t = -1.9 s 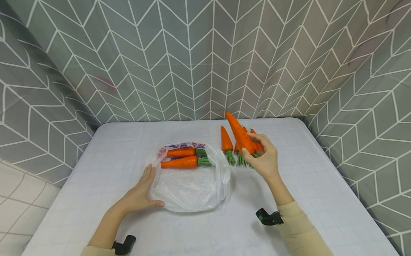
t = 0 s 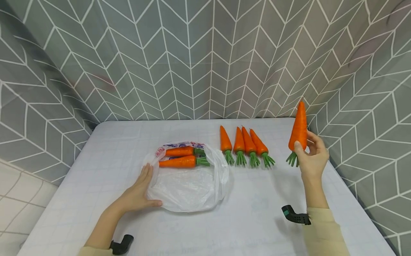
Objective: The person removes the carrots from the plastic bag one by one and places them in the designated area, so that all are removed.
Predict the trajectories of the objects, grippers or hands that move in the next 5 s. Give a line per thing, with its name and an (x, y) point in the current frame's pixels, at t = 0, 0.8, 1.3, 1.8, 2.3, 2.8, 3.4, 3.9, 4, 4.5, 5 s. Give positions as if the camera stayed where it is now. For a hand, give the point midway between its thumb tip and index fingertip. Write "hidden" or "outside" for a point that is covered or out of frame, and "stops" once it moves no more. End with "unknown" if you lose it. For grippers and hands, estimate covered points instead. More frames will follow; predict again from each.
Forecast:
orange carrot with green top: (299, 130) (290, 137) (276, 144) (269, 145) stops
right hand: (301, 137) (293, 142) (279, 147) (276, 146) (281, 144) (277, 141) (264, 141) (254, 140) (251, 140) (231, 141) (218, 143)

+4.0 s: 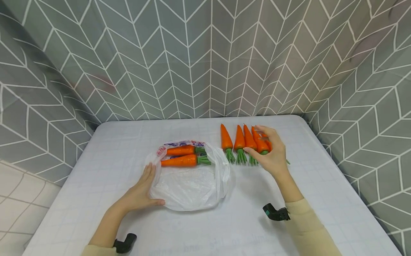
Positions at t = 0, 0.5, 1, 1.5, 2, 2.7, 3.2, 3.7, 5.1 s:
right hand: (251, 138) (231, 139) (218, 142) (201, 148) (186, 150) (171, 149) (172, 147) (177, 157) (187, 164)

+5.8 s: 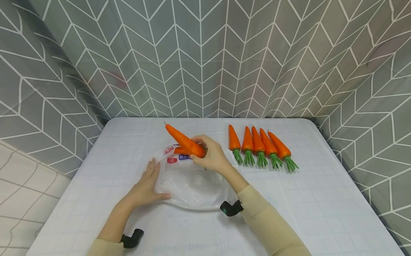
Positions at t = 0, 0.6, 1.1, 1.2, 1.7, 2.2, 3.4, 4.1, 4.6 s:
orange carrot with green top: (187, 143) (194, 136) (207, 133) (210, 132) (223, 131) (236, 131) (275, 137) (293, 139) (309, 140)
right hand: (190, 149) (196, 142) (208, 139) (211, 138) (223, 137) (235, 138) (273, 143) (291, 145) (307, 146)

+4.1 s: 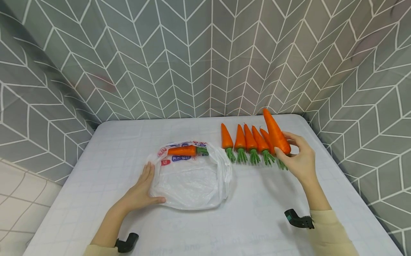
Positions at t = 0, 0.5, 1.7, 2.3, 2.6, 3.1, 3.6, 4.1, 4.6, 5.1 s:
orange carrot with green top: (277, 134) (293, 134) (291, 133) (281, 138) (276, 138) stops
right hand: (281, 141) (297, 141) (294, 137) (285, 140) (286, 137) (284, 132) (261, 140) (245, 143) (222, 147) (199, 150)

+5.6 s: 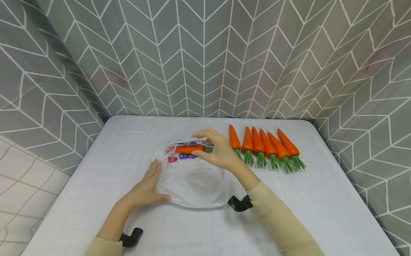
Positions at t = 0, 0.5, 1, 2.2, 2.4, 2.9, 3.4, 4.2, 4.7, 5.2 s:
orange carrot with green top: (192, 149) (192, 149) (192, 149) (189, 154) (189, 157) (187, 155) (185, 136) (198, 135) (216, 138) (239, 138)
right hand: (191, 146) (180, 144) (179, 145) (190, 154) (192, 156) (191, 157) (186, 142) (198, 141) (217, 143) (240, 142)

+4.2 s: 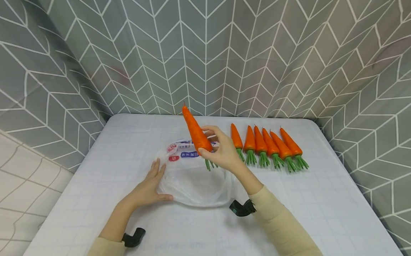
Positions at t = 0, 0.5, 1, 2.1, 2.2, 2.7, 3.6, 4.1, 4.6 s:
orange carrot with green top: (199, 134) (217, 138) (241, 138) (272, 148) (275, 151) (278, 164) (265, 175) stops
right hand: (199, 140) (218, 142) (242, 142) (274, 154) (277, 156) (279, 169) (267, 177) (269, 178) unknown

